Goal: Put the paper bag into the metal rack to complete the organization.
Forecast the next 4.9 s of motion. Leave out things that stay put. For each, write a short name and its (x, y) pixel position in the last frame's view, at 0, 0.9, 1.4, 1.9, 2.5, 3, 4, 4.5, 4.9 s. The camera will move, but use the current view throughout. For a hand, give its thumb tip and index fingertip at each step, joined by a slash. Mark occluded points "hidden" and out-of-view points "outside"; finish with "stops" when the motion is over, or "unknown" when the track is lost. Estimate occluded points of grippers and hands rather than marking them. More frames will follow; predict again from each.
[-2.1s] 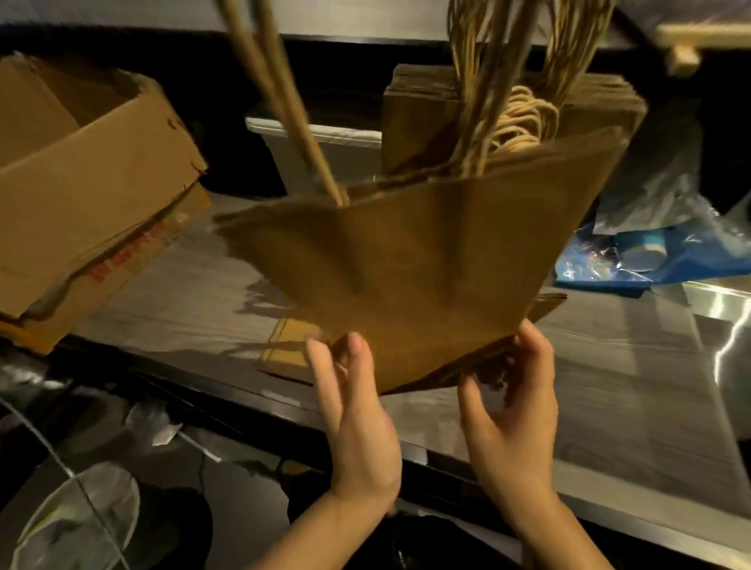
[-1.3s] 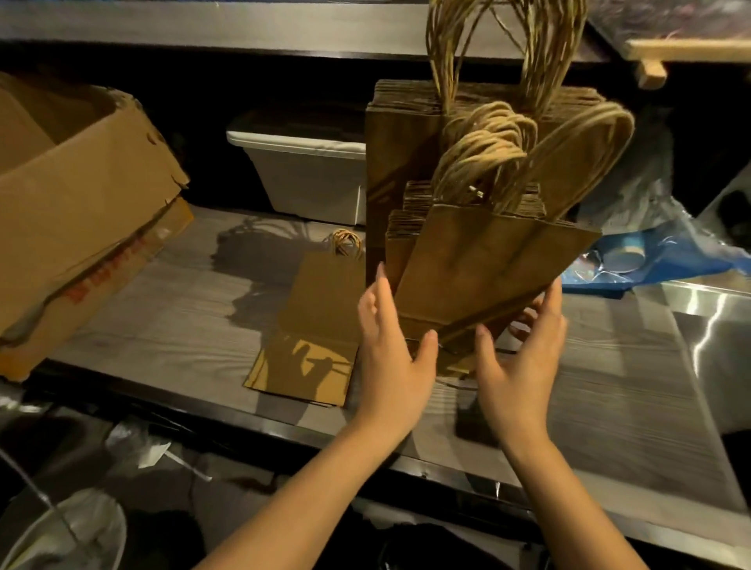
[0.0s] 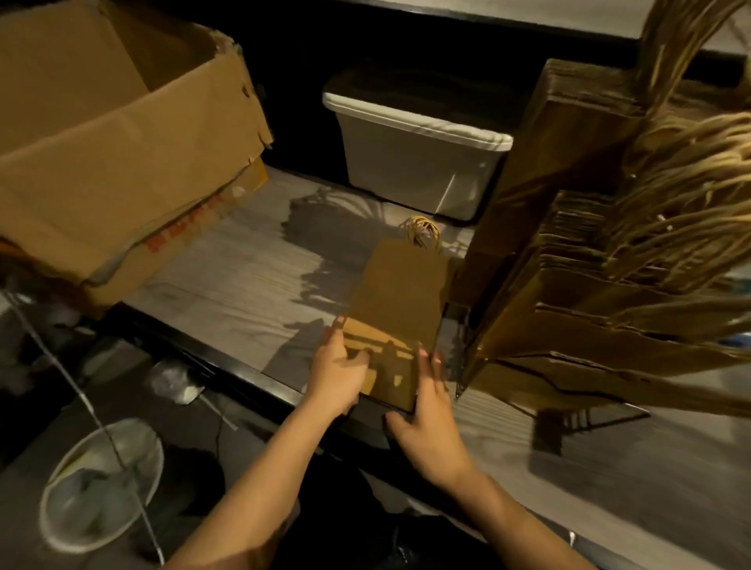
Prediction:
plain small brown paper bag: (397, 317) (361, 346) (413, 363) (717, 234) (577, 321) (590, 350) stops
plain small brown paper bag: hidden (440, 300) (440, 300) (440, 300) (440, 300) (440, 300) (394, 316) (389, 348) (372, 356)
left hand: (363, 347)/(337, 316) (359, 359)/(336, 350) (359, 371)/(333, 345) (562, 257)/(587, 281) (502, 303)/(490, 274) (501, 322)/(485, 272) (373, 352)/(336, 329) (348, 373)/(320, 358) (336, 357)/(347, 359)
right hand: (383, 404)/(416, 338) (399, 409)/(403, 354) (520, 473)/(512, 435) (699, 360)/(750, 322) (617, 374)/(661, 348) (649, 381)/(726, 378) (376, 389)/(404, 347) (402, 396)/(422, 348) (429, 418)/(416, 355)

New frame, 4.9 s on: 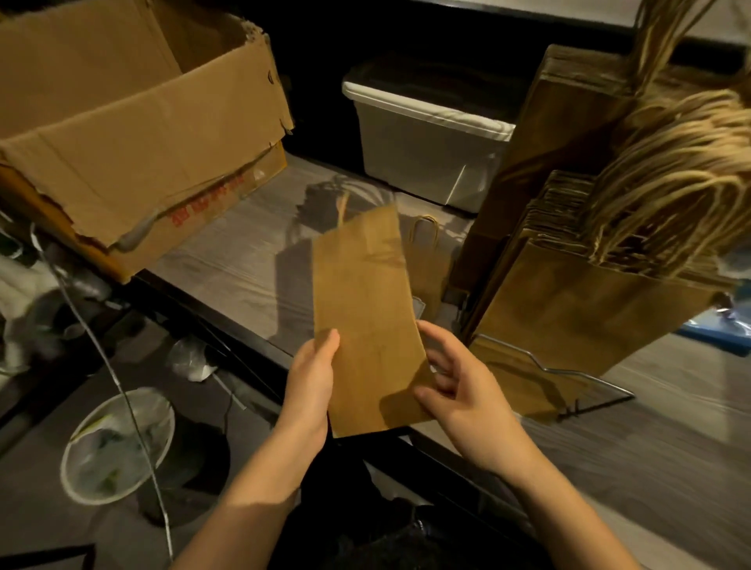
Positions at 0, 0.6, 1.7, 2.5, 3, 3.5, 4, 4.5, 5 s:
plain small brown paper bag: (366, 323) (568, 153) (576, 331) (587, 329) (587, 329) (587, 329) (587, 329) (587, 329) hidden
brown paper bag with white 9.9 label: (427, 282) (427, 282) (427, 282) (396, 307) (389, 343) (437, 282) (643, 197) (619, 267) (588, 339)
stack of small brown paper bags: (581, 247) (581, 247) (581, 247) (581, 247) (581, 247) (581, 247) (585, 251) (590, 256) (596, 261)
left hand: (334, 325)/(344, 328) (471, 234)/(481, 201) (517, 306)/(486, 243) (368, 317)/(349, 298) (360, 316)/(352, 333) (388, 315)/(382, 299) (527, 252)/(546, 233) (535, 291)/(517, 234) (580, 294)/(520, 180)
right hand: (415, 385)/(405, 321) (607, 315)/(658, 271) (533, 352)/(667, 308) (388, 364)/(417, 327) (408, 338)/(399, 315) (494, 358)/(513, 311) (635, 310)/(705, 267) (607, 335)/(713, 293) (638, 310)/(746, 243)

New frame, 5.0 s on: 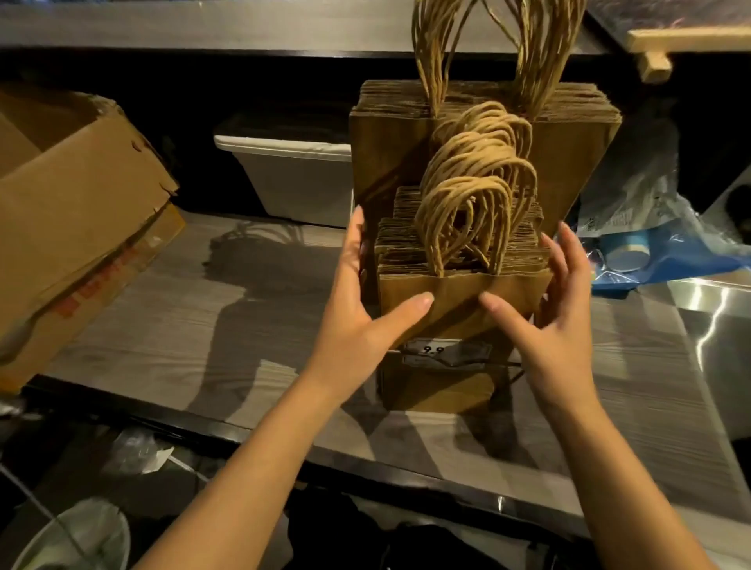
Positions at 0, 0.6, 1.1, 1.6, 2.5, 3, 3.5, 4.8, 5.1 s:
brown paper bag with white 9.9 label: (452, 335) (450, 339) (445, 340) (447, 339) (440, 348) (434, 353) (434, 353) (429, 351) (431, 343)
stack of small brown paper bags: (458, 259) (459, 275) (458, 275) (461, 275) (452, 280) (447, 293) (447, 293) (448, 284) (450, 283)
stack of large brown paper bags: (475, 165) (475, 165) (475, 165) (475, 165) (475, 165) (470, 173) (458, 166) stops
left hand: (432, 298)/(365, 205) (442, 313)/(382, 206) (441, 309)/(387, 199) (441, 316)/(408, 244) (440, 316)/(404, 250) (427, 130)/(343, 45) (404, 152)/(375, 122) (435, 322)/(389, 215) (444, 318)/(391, 193)
right hand: (483, 299)/(554, 218) (473, 306)/(535, 197) (467, 305)/(510, 212) (454, 306)/(491, 236) (450, 290)/(524, 205) (542, 149)/(629, 76) (515, 132)/(533, 102) (456, 289)/(521, 195) (439, 306)/(506, 208)

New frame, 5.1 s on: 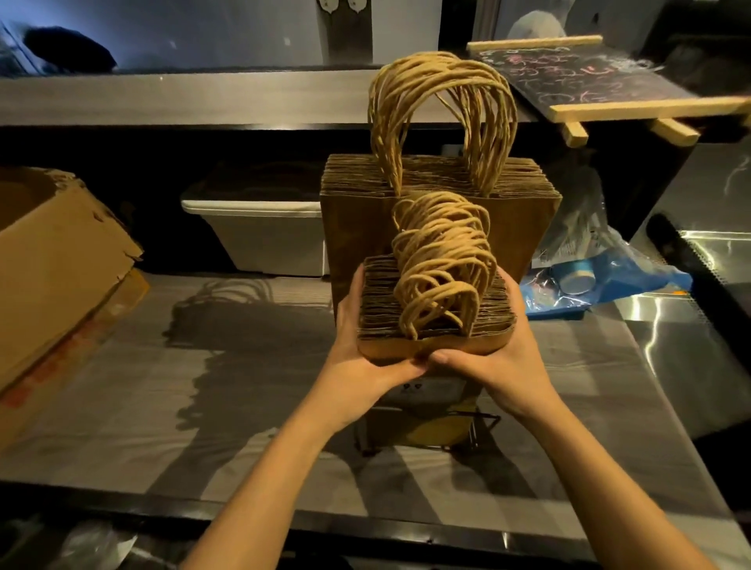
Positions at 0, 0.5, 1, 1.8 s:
brown paper bag with white 9.9 label: (422, 390) (428, 410) (428, 410) (429, 396)
stack of small brown paper bags: (432, 329) (432, 347) (432, 347) (433, 335)
left hand: (434, 368)/(371, 255) (364, 158)/(330, 141) (350, 182)/(338, 174) (424, 361)/(374, 306)
right hand: (429, 358)/(474, 259) (514, 157)/(511, 155) (498, 191)/(504, 176) (463, 339)/(499, 274)

